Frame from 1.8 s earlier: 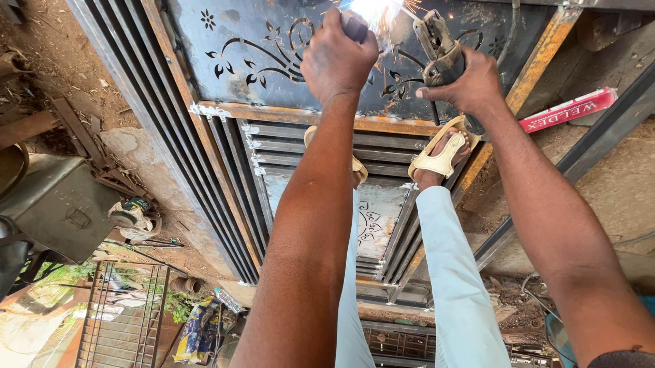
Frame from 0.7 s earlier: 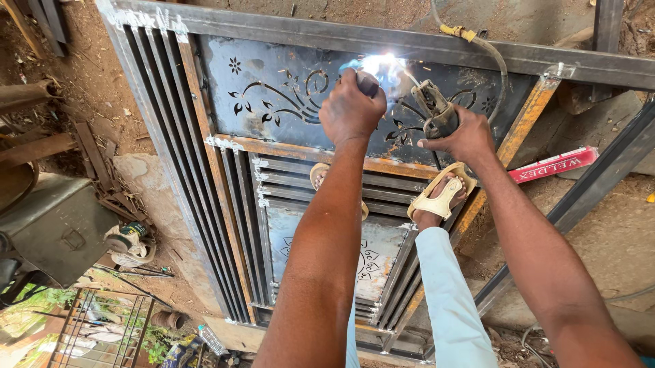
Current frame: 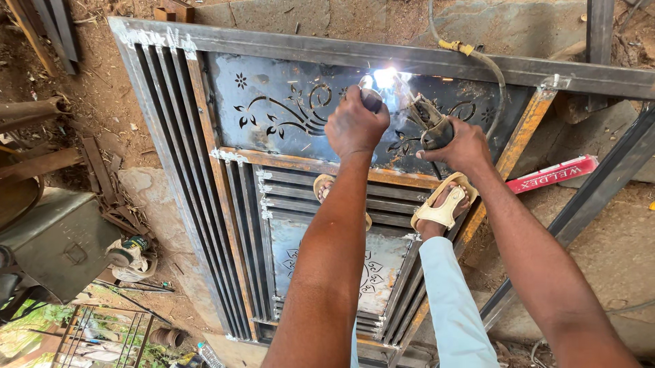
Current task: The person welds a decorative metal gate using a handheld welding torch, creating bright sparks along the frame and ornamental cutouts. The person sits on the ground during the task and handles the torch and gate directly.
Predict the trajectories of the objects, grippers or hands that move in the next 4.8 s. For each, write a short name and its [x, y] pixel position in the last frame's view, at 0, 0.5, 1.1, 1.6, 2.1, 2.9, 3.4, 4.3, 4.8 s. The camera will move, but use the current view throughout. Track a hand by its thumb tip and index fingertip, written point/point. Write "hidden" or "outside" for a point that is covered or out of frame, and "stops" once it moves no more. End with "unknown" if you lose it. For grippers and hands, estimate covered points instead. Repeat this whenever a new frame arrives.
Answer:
welding electrode holder with rod and cable: [432, 123] [451, 147] [498, 152] [493, 142] [501, 109] [539, 101] [628, 86] [627, 97] [626, 91]
wooden-handled hammer: [369, 97] [372, 85] [448, 101] [467, 102] [462, 105] [470, 97] [528, 68] [566, 30] [577, 24]
left hand: [377, 104]/[359, 99] [383, 100]/[361, 87] [451, 122]/[438, 103] [470, 118]/[470, 85] [467, 118]/[467, 88] [469, 119]/[461, 106] [537, 63]/[508, 51] outside [597, 3]/outside
right hand: [420, 159]/[445, 122] [444, 179]/[463, 140] [489, 185]/[520, 148] [485, 172]/[504, 137] [480, 140]/[513, 112] [506, 115]/[517, 108] [591, 106]/[592, 98] [595, 141]/[640, 100] [594, 133]/[632, 100]

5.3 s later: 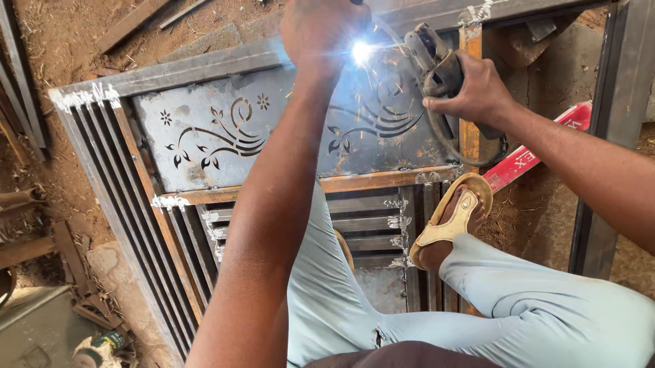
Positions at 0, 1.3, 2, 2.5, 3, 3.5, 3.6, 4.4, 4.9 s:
welding electrode holder with rod and cable: [438, 67] [453, 42] [455, 37] [444, 44] [495, 48] outside [638, 110] [533, 54] [550, 23]
wooden-handled hammer: [355, 20] hidden hidden hidden [360, 3] [424, 6] outside outside outside
right hand: [430, 102]/[444, 77] [436, 72]/[449, 59] [436, 63]/[446, 48] [430, 74]/[448, 45] [489, 102]/[514, 45] [648, 160]/outside [623, 154]/outside [524, 91]/[543, 59] [537, 60]/[555, 31]

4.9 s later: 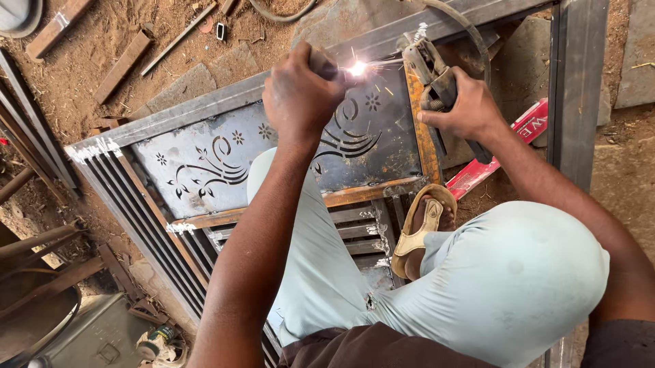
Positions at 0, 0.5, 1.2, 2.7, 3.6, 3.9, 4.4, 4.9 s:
welding electrode holder with rod and cable: [433, 80] [437, 69] [425, 80] [425, 74] [428, 69] [426, 65] [429, 62] [432, 52]
left hand: [352, 71]/[318, 75] [350, 73]/[320, 72] [338, 70]/[320, 68] [338, 68]/[320, 66] [333, 63]/[321, 63] stops
right hand: [423, 118]/[443, 82] [421, 104]/[437, 75] [418, 122]/[437, 85] [417, 115]/[434, 81] [419, 111]/[437, 81] [418, 108]/[436, 77] [420, 103]/[438, 69] [421, 94]/[440, 63]

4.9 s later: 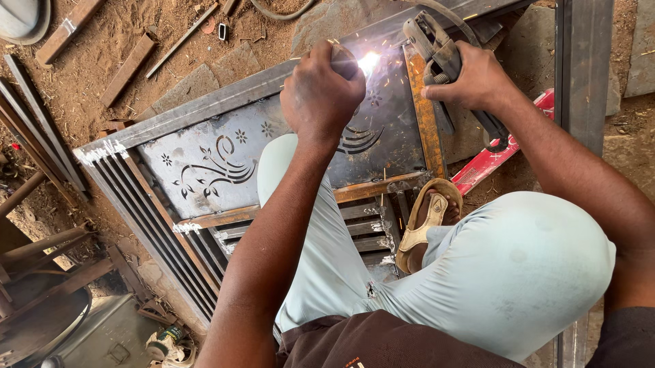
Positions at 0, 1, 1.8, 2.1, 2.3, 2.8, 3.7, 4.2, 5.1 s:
welding electrode holder with rod and cable: [438, 55] [433, 53] [425, 56] [441, 62] [432, 69] [439, 89] [438, 172] [419, 147] [419, 150]
wooden-handled hammer: [344, 62] [346, 63] [349, 64] [363, 67] [368, 80] [312, 101] hidden hidden hidden
left hand: [342, 64]/[333, 65] [345, 66]/[334, 68] [352, 67]/[337, 65] [365, 70]/[353, 77] [370, 78]/[359, 85] [322, 101]/[313, 102] [410, 53]/[391, 61] [417, 56]/[394, 67] [421, 46]/[399, 57]
right hand: [428, 96]/[446, 66] [421, 94]/[446, 55] [415, 98]/[444, 58] [420, 68]/[433, 74] [418, 89]/[438, 75] [415, 99]/[445, 73] [433, 190]/[455, 170] [419, 173]/[441, 155] [419, 169]/[439, 149]

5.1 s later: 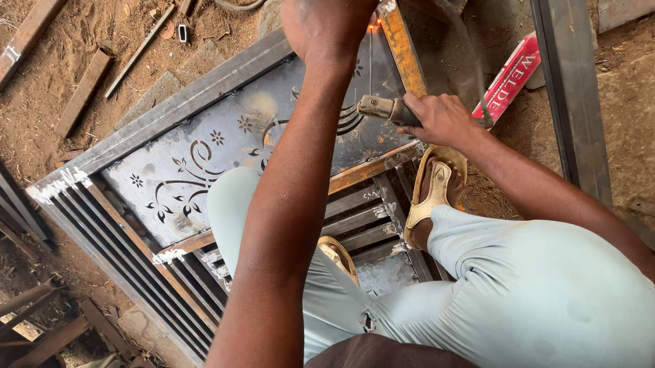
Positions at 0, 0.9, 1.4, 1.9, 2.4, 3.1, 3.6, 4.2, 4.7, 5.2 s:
welding electrode holder with rod and cable: [393, 110] [391, 101] [389, 99] [389, 97] [392, 97] [392, 93] [391, 91] [395, 87] [394, 87] [404, 140]
left hand: outside/[343, 2] outside outside outside outside outside outside stops
right hand: [399, 131]/[414, 104] [391, 121]/[408, 100] [387, 121]/[403, 97] [387, 121]/[404, 98] [389, 120]/[405, 98] [389, 117]/[406, 97] [388, 115]/[405, 92] [389, 112]/[407, 81] [390, 116]/[404, 95] [406, 160]/[424, 137]

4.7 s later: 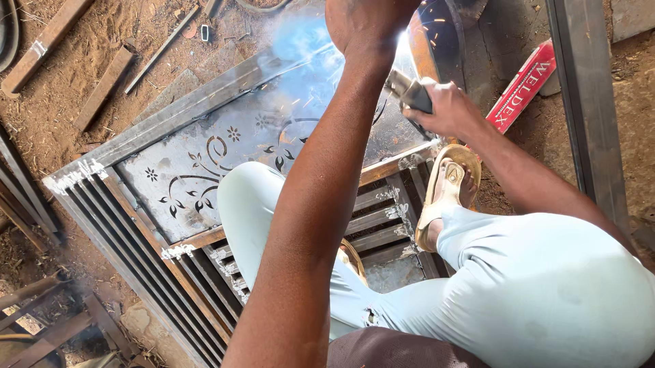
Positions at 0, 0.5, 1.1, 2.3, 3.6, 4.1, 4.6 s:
welding electrode holder with rod and cable: [410, 92] [419, 144] [415, 150] [417, 140] [422, 137] stops
right hand: [406, 120]/[420, 100] [421, 164]/[440, 142] [419, 170]/[437, 153] [417, 160]/[433, 145] [420, 155]/[433, 141] stops

